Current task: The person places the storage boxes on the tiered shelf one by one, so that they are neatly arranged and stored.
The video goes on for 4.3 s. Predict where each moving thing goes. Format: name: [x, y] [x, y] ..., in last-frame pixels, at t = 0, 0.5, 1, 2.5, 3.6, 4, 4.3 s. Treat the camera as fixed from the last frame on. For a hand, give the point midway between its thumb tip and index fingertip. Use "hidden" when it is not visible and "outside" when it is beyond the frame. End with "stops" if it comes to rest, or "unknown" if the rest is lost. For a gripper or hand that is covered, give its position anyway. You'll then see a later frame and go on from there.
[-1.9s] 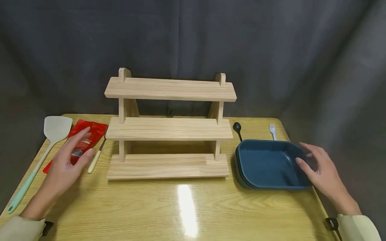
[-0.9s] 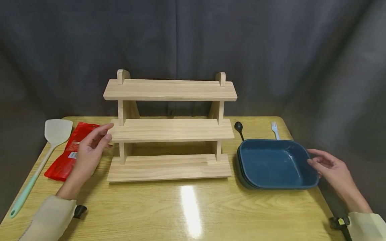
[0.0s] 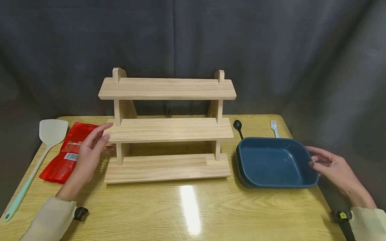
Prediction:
dark blue plastic storage box: [278, 163] [278, 162] [279, 163] [286, 150] [283, 103] [262, 84] [238, 77]
right hand: [301, 153] [302, 153] [302, 154] [314, 141] [321, 100] [302, 79] [280, 69]

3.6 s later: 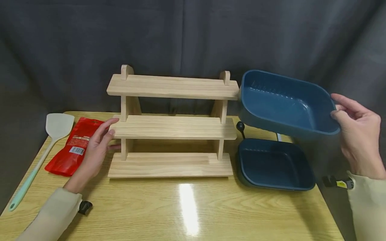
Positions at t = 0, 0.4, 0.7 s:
dark blue plastic storage box: [288, 105] [267, 86] [245, 78]
right hand: [325, 103] [307, 83] [286, 72]

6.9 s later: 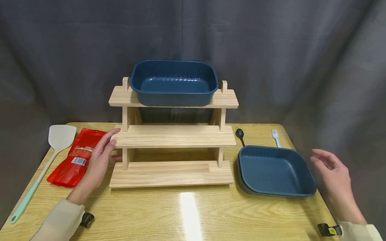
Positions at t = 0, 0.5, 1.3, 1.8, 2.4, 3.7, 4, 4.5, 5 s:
dark blue plastic storage box: [276, 171] [276, 171] [277, 172] [278, 171] [279, 168] [282, 164] [284, 162] [286, 152] [277, 147]
right hand: [305, 152] [299, 162] [297, 164] [300, 163] [303, 163] [305, 158] [308, 156] [313, 150] [307, 144]

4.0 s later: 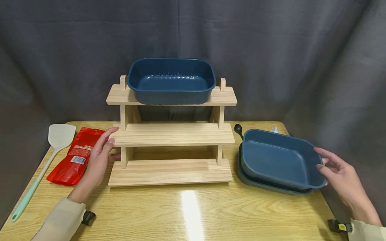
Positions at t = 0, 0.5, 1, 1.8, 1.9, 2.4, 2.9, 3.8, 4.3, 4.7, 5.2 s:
dark blue plastic storage box: [283, 160] [286, 150] [277, 145] [236, 145] [228, 145] [195, 139] [179, 133] [171, 128] stops
right hand: [308, 154] [313, 148] [307, 142] [267, 135] [260, 135] [232, 130] [218, 125] [208, 119] [209, 128] [207, 133] [208, 130]

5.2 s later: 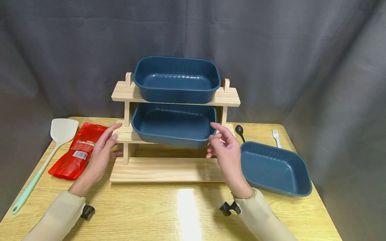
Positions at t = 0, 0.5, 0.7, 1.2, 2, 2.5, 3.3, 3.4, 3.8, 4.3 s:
right hand: [211, 130] [212, 125] [212, 124] [211, 123] [213, 123] [216, 121] [252, 128] [258, 130] [281, 142] [305, 155]

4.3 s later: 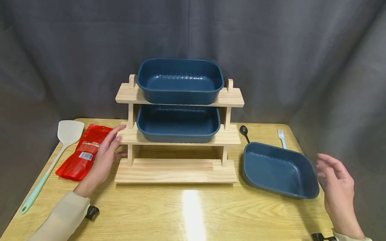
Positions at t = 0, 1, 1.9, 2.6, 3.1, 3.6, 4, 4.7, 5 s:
dark blue plastic storage box: [280, 170] [277, 170] [280, 175] [282, 175] [280, 178] [254, 182] [227, 180] [194, 177] [183, 174]
right hand: [312, 156] [302, 169] [306, 169] [310, 169] [307, 171] [284, 172] [259, 172] [231, 169] [220, 166]

